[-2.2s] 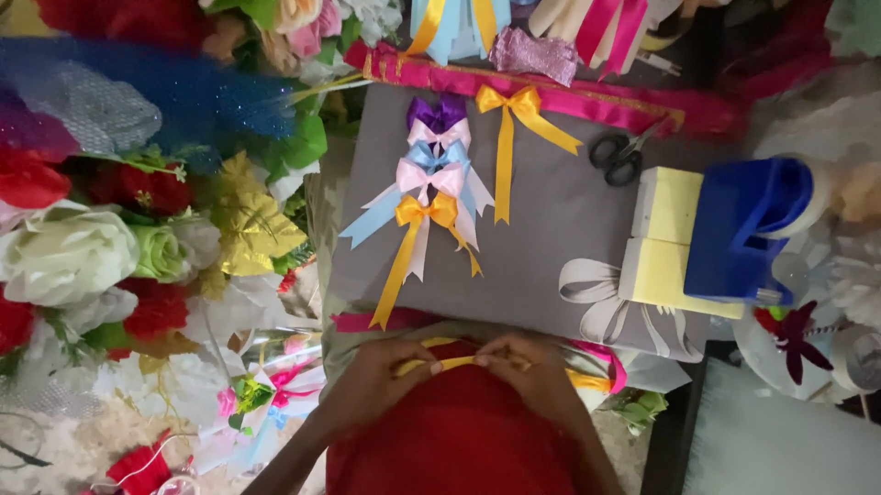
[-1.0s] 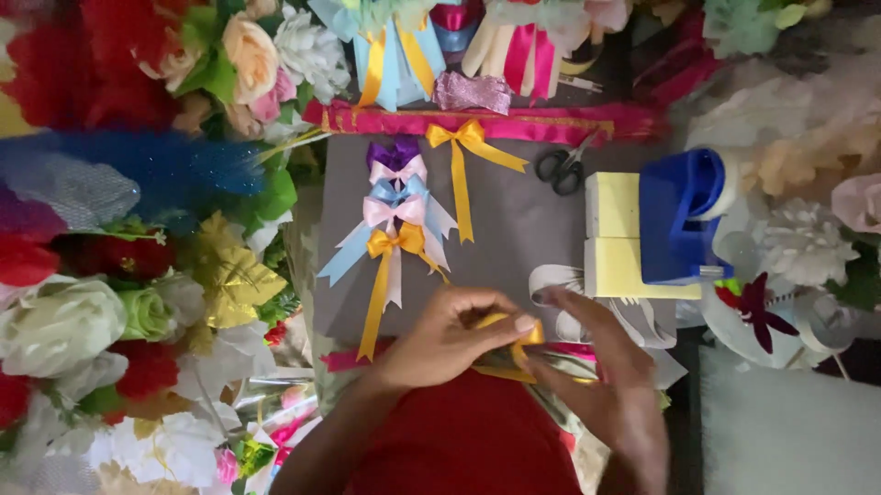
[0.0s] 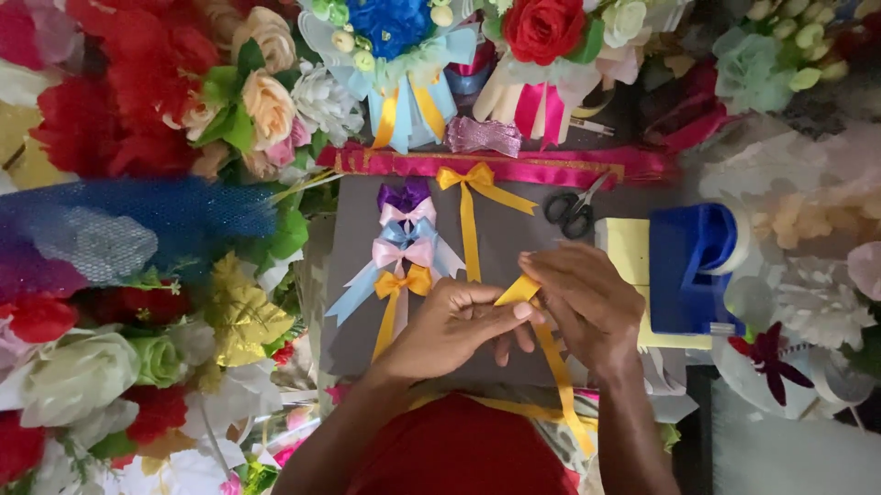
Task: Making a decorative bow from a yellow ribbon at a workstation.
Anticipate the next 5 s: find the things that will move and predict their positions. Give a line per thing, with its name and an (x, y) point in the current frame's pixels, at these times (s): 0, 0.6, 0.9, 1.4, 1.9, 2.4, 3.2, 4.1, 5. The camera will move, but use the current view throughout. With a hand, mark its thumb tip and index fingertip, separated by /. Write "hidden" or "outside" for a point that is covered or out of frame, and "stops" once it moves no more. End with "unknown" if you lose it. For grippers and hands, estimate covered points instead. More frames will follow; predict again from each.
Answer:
yellow satin ribbon: (529, 297) (524, 293) (524, 292) (517, 307) (513, 288) (520, 289) (511, 283) (528, 288) (519, 285)
left hand: (528, 312)/(549, 318) (516, 309)/(528, 320) (519, 298)/(529, 313) (524, 251)/(537, 239) (519, 223)/(528, 211) (535, 227)/(544, 224) (513, 224)/(527, 240) (512, 258)/(507, 298) (489, 270)/(506, 293)
right hand: (543, 276)/(527, 266) (532, 275)/(519, 259) (524, 282)/(511, 261) (492, 276)/(493, 276) (543, 265)/(540, 254) (523, 248)/(519, 255) (519, 255)/(518, 253) (530, 248)/(531, 245) (607, 244)/(601, 220)

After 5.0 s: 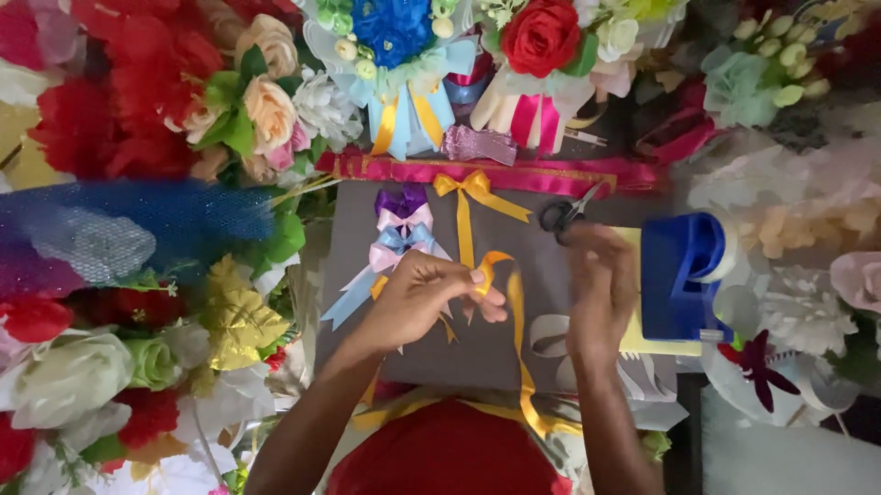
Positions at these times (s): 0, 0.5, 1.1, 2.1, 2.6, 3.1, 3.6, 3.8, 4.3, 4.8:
yellow satin ribbon: (513, 292) (496, 288) (494, 271) (518, 277) (513, 277) (510, 292) (553, 272) (541, 259) (536, 271) (535, 283)
left hand: (484, 277)/(501, 300) (501, 281)/(518, 308) (489, 229)/(513, 272) (546, 257)/(542, 192) (538, 248)/(526, 184) (527, 245)/(510, 200) (540, 315)/(550, 249) (547, 333)/(553, 264) (541, 344)/(551, 270) (552, 352)/(557, 274)
right hand: (599, 253)/(593, 230) (472, 289)/(493, 243) (487, 291)/(476, 285) (509, 315)/(497, 314) (505, 329)/(493, 331) (516, 397)/(507, 413) (641, 197)/(612, 213) (598, 141)/(577, 152) (563, 153)/(546, 163) (550, 171)/(537, 182)

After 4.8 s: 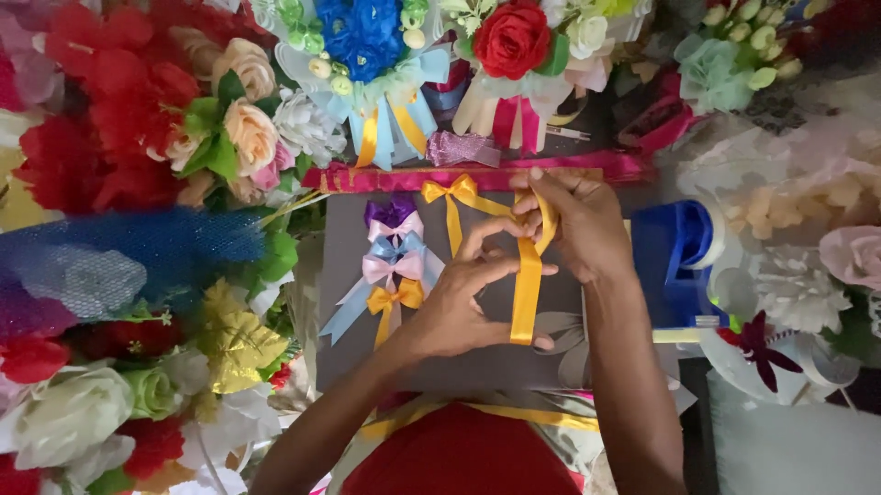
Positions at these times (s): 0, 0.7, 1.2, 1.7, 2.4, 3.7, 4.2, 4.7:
yellow satin ribbon: (527, 282) (516, 289) (520, 264) (511, 252) (509, 252) (531, 271) (538, 280) (538, 286)
left hand: (548, 349)/(547, 271) (545, 336)/(542, 259) (540, 294)/(538, 225) (538, 260)/(530, 192) (534, 245)/(515, 193) (541, 300)/(542, 236) (553, 333)/(552, 273) (557, 330)/(547, 277)
right hand: (534, 169)/(521, 181) (544, 227)/(518, 205) (518, 293)/(497, 288) (516, 321)/(498, 320) (515, 353)/(497, 348) (622, 291)/(590, 281) (562, 180)/(543, 190) (543, 193)/(528, 204)

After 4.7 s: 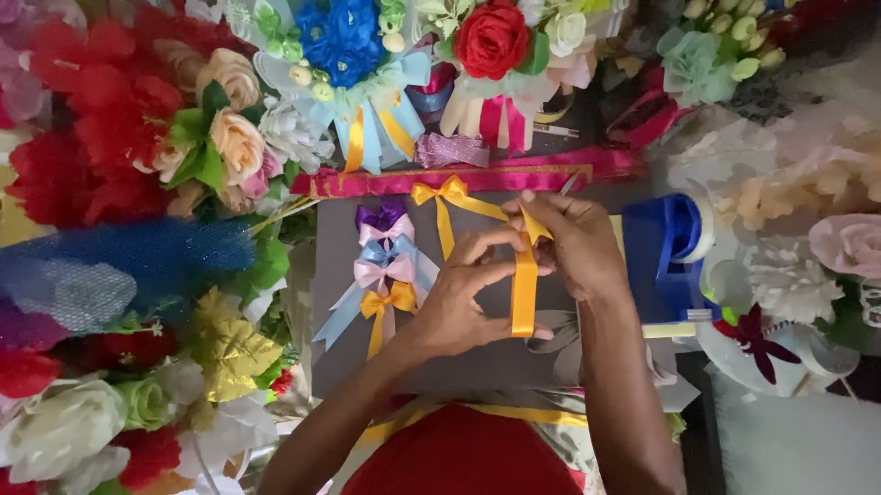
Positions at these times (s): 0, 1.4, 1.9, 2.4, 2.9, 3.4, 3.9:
yellow satin ribbon: (524, 286) (507, 294) (469, 270) (502, 286) (494, 269) (477, 262) (507, 278)
left hand: (544, 329)/(532, 277) (526, 336)/(517, 279) (494, 289)/(482, 232) (529, 313)/(520, 255) (516, 287)/(511, 232) (501, 263)/(485, 202) (526, 310)/(508, 266)
right hand: (528, 193)/(513, 205) (536, 243)/(529, 238) (588, 281)/(582, 254) (487, 298)/(490, 253) (484, 304)/(472, 292) (493, 356)/(479, 357) (538, 198)/(520, 203)

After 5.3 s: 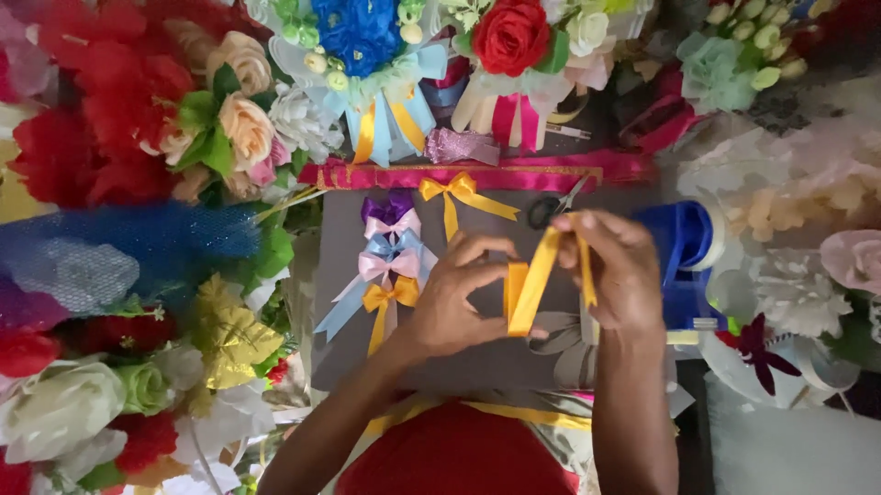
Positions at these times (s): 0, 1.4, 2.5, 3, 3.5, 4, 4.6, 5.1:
yellow satin ribbon: (524, 292) (489, 263) (524, 290) (521, 298) (510, 292) (509, 278) stops
left hand: (541, 329)/(525, 280) (516, 267)/(506, 209) (545, 335)/(529, 290) (547, 340)/(537, 290) (536, 316)/(530, 262) (527, 294)/(510, 263) (507, 305)/(507, 272) (537, 299)/(515, 276)
right hand: (586, 215)/(564, 218) (494, 332)/(484, 335) (531, 210)/(520, 228) (549, 204)/(511, 208) (516, 300)/(510, 289) (549, 317)/(548, 305) (457, 318)/(481, 292) (522, 292)/(515, 276)

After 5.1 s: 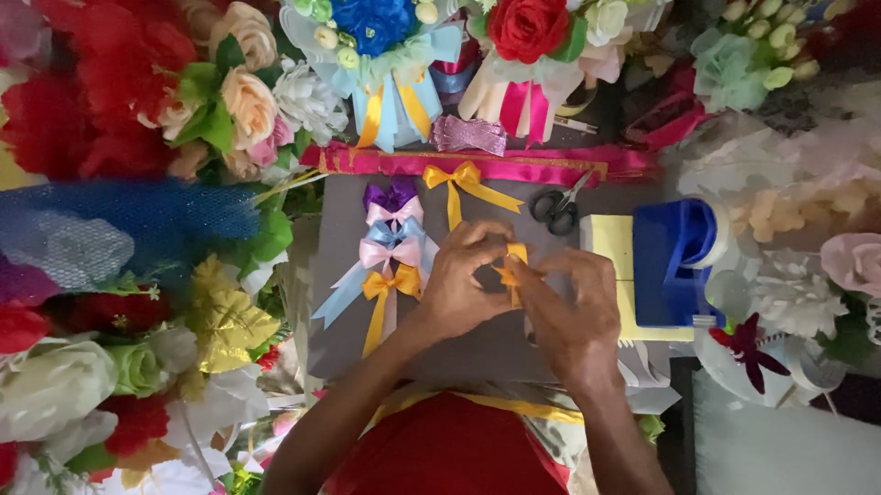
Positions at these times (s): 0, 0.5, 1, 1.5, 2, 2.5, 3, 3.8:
yellow satin ribbon: (515, 272) (521, 261) (513, 248) (506, 266) (516, 278) (511, 279) (500, 265) (515, 283)
left hand: (539, 292)/(517, 268) (506, 276)/(509, 282) (501, 274)/(508, 274) (534, 281)/(511, 252) (544, 292)/(532, 250) (535, 300)/(527, 248) (522, 282)/(517, 240) (531, 303)/(515, 278)
right hand: (525, 284)/(519, 268) (494, 271)/(500, 271) (490, 273)/(483, 268) (557, 243)/(548, 234) (488, 297)/(472, 272) (533, 303)/(516, 280) (547, 304)/(546, 298) (519, 268)/(522, 261)

